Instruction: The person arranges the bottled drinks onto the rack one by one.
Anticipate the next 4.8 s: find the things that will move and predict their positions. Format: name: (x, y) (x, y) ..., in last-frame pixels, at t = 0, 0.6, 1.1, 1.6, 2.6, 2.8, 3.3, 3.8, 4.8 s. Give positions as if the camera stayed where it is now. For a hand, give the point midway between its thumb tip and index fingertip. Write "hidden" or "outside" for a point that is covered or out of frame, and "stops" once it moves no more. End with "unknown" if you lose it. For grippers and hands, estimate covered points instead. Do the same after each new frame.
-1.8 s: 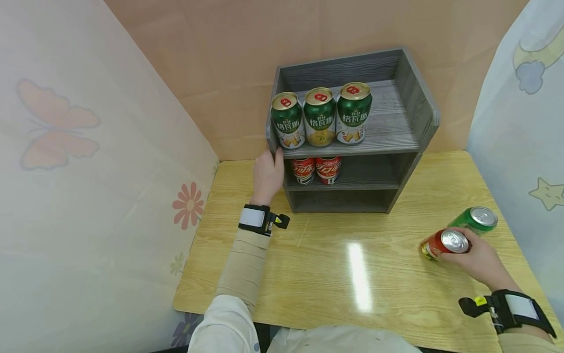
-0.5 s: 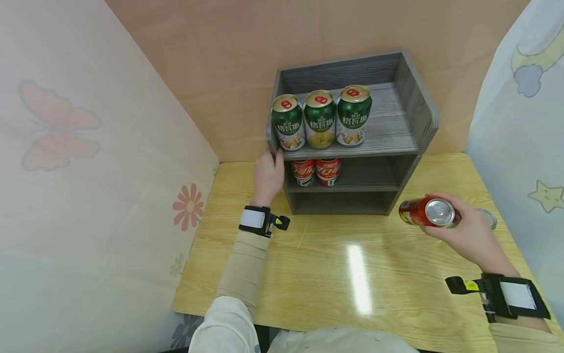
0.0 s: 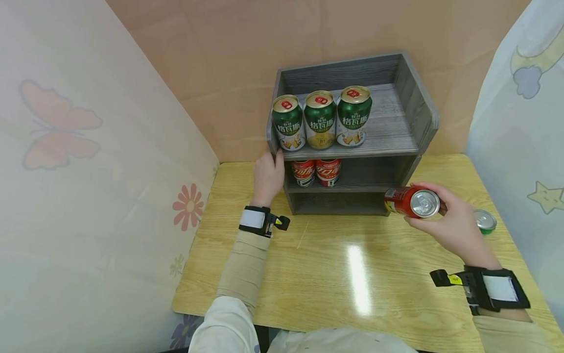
red cola can: (411, 202) (392, 190) (377, 182) (370, 178) (362, 171) (360, 170) (356, 171) stops
right hand: (418, 203) (400, 191) (386, 183) (379, 178) (369, 167) (367, 166) (362, 160) stops

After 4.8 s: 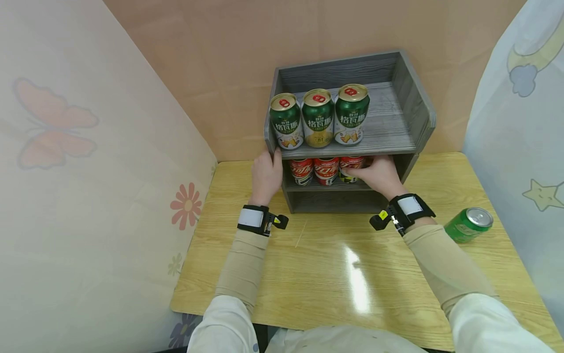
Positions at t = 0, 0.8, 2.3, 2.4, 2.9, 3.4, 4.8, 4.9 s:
right hand: (359, 155) (378, 170) (487, 176) (489, 178) (495, 188) (500, 198) (481, 221) (481, 221)

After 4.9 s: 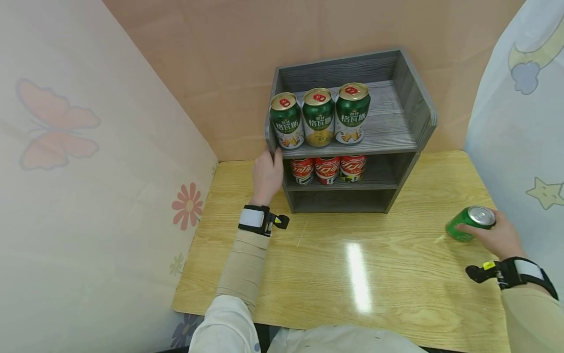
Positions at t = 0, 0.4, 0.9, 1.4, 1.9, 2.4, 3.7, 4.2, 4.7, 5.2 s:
green soda can with silver top: (470, 223) (470, 223) (469, 224) (468, 227) (447, 226) (420, 220) (362, 214) (347, 205) (334, 200) (331, 200)
right hand: (483, 220) (486, 221) (480, 223) (478, 227) (456, 226) (428, 222) (372, 215) (357, 204) (345, 198) (341, 199)

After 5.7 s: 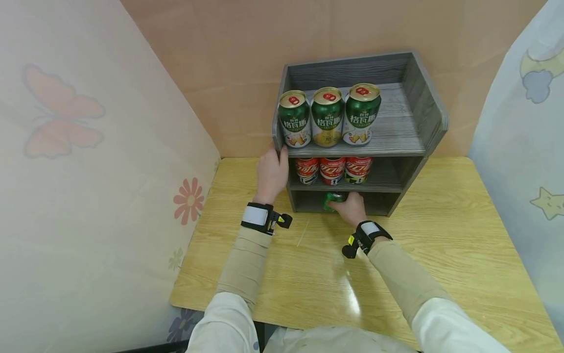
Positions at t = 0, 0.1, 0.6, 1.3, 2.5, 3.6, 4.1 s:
green soda can with silver top: (334, 201) (334, 201) (330, 201) (329, 202) (307, 198) stops
right hand: (340, 201) (340, 199) (336, 196) (340, 198) (320, 197) (340, 200) (377, 130)

